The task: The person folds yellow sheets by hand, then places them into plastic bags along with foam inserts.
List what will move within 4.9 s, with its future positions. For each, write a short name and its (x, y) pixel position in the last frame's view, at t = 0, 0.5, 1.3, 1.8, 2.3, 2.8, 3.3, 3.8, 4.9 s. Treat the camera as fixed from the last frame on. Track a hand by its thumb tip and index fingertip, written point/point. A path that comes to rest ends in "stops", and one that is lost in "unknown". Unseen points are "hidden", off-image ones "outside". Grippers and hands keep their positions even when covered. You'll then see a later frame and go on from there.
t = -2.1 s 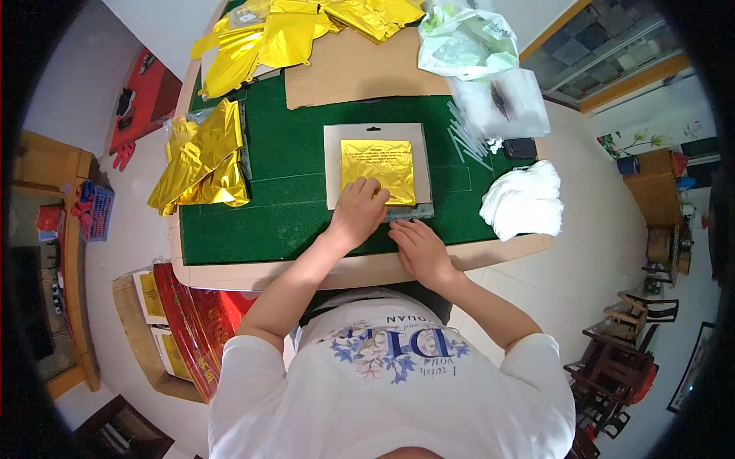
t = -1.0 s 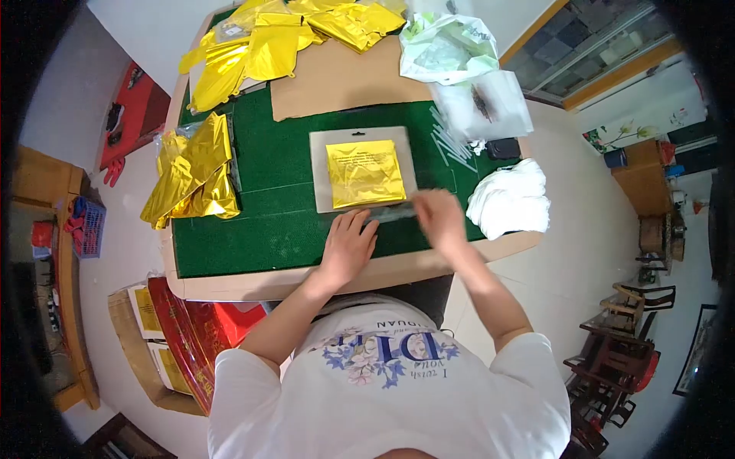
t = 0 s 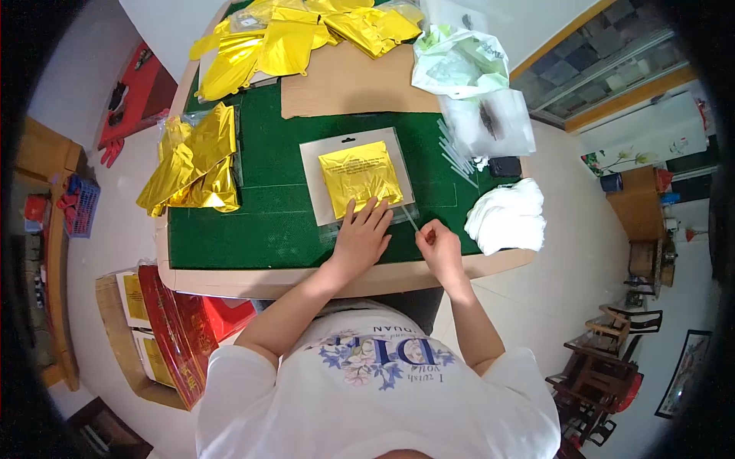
left hand: (387, 238)/(390, 211) (386, 237)/(390, 212) (386, 237)/(388, 213) (386, 238)/(387, 216) (386, 236)/(385, 217) (403, 230)/(404, 223) (403, 224)/(399, 220) stops
right hand: (419, 233)/(425, 236) (417, 224)/(423, 227) (418, 225)/(410, 208) (418, 221)/(412, 209) (414, 204)/(419, 202) (406, 213)/(404, 220) stops

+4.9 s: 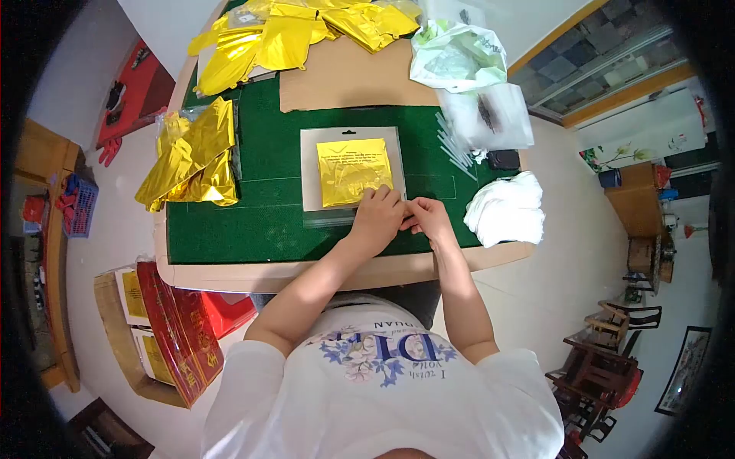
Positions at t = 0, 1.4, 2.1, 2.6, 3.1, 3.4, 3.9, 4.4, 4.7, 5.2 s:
left hand: (400, 215)/(399, 211) (345, 212)/(345, 207) (126, 216)/(125, 218) (110, 209)/(109, 203) (104, 190)/(100, 181) (161, 162)/(159, 151) (353, 221)/(359, 207) (334, 214)/(334, 206) (331, 205)/(329, 202) (330, 203)/(329, 200)
right hand: (407, 202)/(401, 211) (408, 202)/(403, 210) (406, 200)/(404, 211) (406, 201)/(403, 211) (406, 202)/(403, 211) (407, 202)/(404, 210) (412, 209)/(416, 206) (401, 211)/(401, 204) (400, 202)/(403, 200) (399, 199)/(402, 196)

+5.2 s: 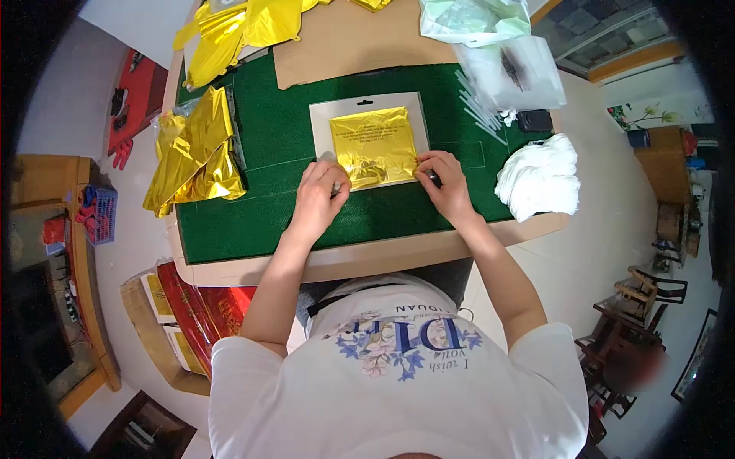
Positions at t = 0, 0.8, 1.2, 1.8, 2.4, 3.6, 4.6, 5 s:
clear bag with card and folded gold foil: (371, 143) (371, 143) (371, 144) (373, 143) (154, 314) (169, 292) (165, 301) (158, 303)
left hand: (344, 184)/(342, 181) (329, 181)/(329, 160) (312, 180)/(311, 157) (317, 174)/(313, 162) (122, 341)/(117, 327) (185, 301)/(177, 293) (175, 323)/(165, 318) (156, 282)/(155, 282)
right hand: (421, 173)/(424, 170) (432, 166)/(426, 151) (437, 167)/(426, 149) (443, 166)/(428, 146) (441, 166)/(426, 143) (440, 168)/(423, 146) stops

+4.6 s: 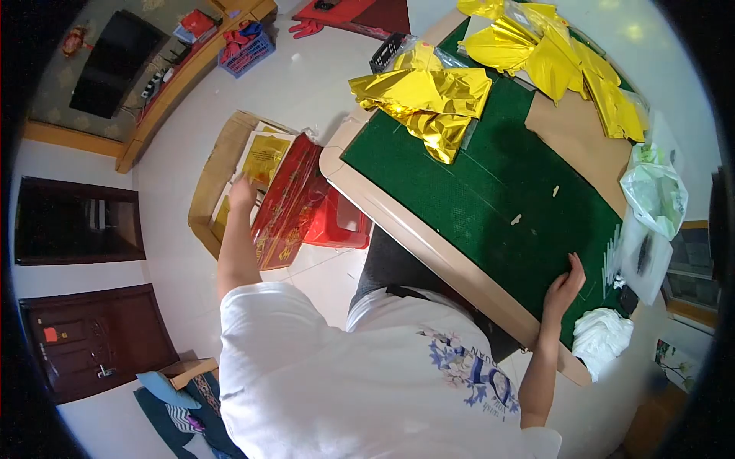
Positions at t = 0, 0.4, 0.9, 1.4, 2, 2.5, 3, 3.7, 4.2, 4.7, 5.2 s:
gold foil number balloon: (430, 103) (430, 103) (430, 103) (430, 103) (430, 103) (430, 103) (430, 103) (439, 98) (464, 105) (478, 115) (478, 115)
small cardboard scrap: (556, 192) (556, 192) (556, 192) (556, 192) (556, 192) (556, 192) (556, 192) (556, 192) (556, 192) (556, 192) (538, 223)
small cardboard scrap: (517, 219) (517, 219) (517, 219) (517, 219) (517, 219) (517, 219) (517, 219) (517, 219) (517, 219) (517, 219) (510, 246)
left hand: (254, 183)/(248, 171) (274, 140)/(272, 139) (342, 106)/(345, 103) (335, 111)/(333, 108) (333, 115)/(332, 110) (274, 156)/(263, 159) (283, 190)/(276, 191) (432, 107)/(441, 91) (483, 70)/(481, 70) (529, 219)/(529, 213) (512, 241)/(515, 237)

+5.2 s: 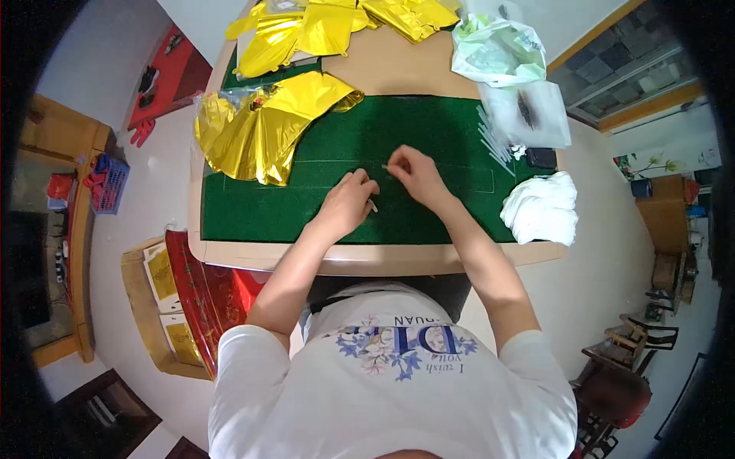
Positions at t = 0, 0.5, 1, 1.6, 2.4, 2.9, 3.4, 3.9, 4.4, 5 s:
gold foil number balloon: (264, 126) (264, 126) (264, 126) (264, 126) (334, 143) (366, 155) (367, 156) (401, 181) (387, 183) (378, 194)
gold foil number balloon: hidden hidden hidden hidden (314, 146) (339, 162) (342, 161) (382, 161) (361, 176) (168, 155)
small cardboard scrap: (373, 207) (374, 235) (375, 263) (211, 194) hidden hidden hidden hidden hidden hidden
left hand: (369, 202)/(370, 196) (371, 249)/(372, 245) (371, 265)/(377, 262) (201, 177)/(211, 185) (360, 183)/(350, 202) (395, 202)/(379, 215) (383, 193)/(377, 202) (348, 210)/(329, 169) (353, 139)/(356, 128) (90, 154)/(91, 149)
right hand: (391, 169)/(393, 165) (442, 294)/(440, 289) (420, 292)/(419, 287) (393, 251)/(380, 241) (379, 236)/(395, 187) (407, 199)/(410, 170) (409, 192)/(407, 179) (458, 154)/(459, 146) (417, 188)/(426, 160) (461, 209)/(454, 196)

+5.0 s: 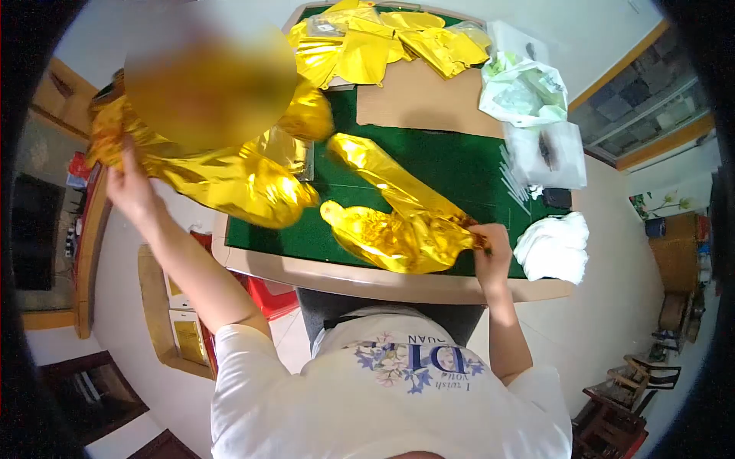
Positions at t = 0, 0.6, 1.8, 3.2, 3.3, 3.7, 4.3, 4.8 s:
gold foil number balloon: (402, 224) (409, 214) (410, 212) (410, 213) (410, 212) (410, 212) (425, 217) (453, 304)
gold foil number balloon: (207, 161) (280, 146) (270, 136) (262, 139) (267, 138) (272, 143) stops
left hand: (129, 145)/(130, 140) (306, 145)/(316, 121) (262, 128)/(259, 121) (258, 142)/(268, 144) (268, 145)/(276, 157) (323, 149)/(308, 122) (402, 269)/(404, 214) (444, 266)/(471, 244)
right hand: (478, 244)/(473, 231) (474, 259)/(472, 246) (472, 256)/(472, 245) (471, 257)/(470, 245) (471, 257)/(471, 245) (470, 255)/(471, 246) (483, 256)/(478, 245) (512, 303)/(507, 302)

